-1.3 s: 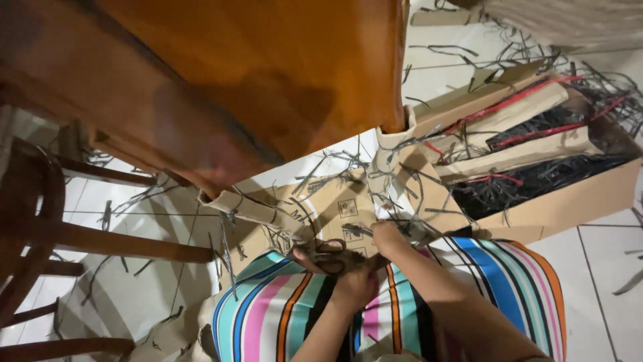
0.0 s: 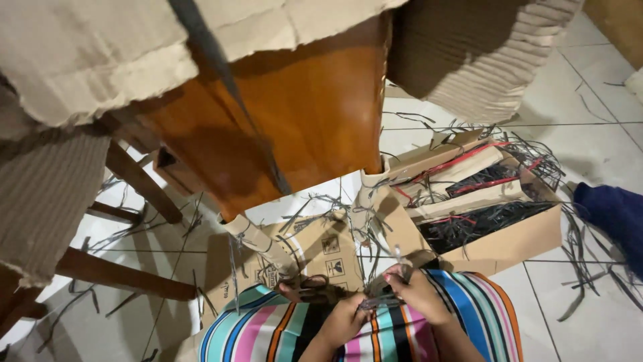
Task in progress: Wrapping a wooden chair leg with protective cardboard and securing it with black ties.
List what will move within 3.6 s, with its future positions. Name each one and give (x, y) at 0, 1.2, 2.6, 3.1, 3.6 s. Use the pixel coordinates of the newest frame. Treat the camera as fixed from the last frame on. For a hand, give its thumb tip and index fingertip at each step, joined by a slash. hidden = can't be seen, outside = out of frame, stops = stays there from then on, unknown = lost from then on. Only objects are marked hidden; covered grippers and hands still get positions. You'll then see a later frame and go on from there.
folded cardboard strip: (466, 202) (466, 202) (451, 203) (429, 206) (494, 226)
cardboard strip with red tape: (452, 173) (452, 173) (452, 173) (443, 179) (449, 192)
black tie strip: (385, 290) (426, 274) hidden hidden hidden
left hand: (367, 303)/(369, 313) (410, 286)/(414, 277) (421, 271)/(418, 279) (430, 276)/(422, 280) (416, 276)/(422, 262)
right hand: (388, 275)/(384, 277) (459, 251)/(447, 253) (448, 239)/(451, 252) (426, 232)/(429, 232) (428, 276)/(419, 255)

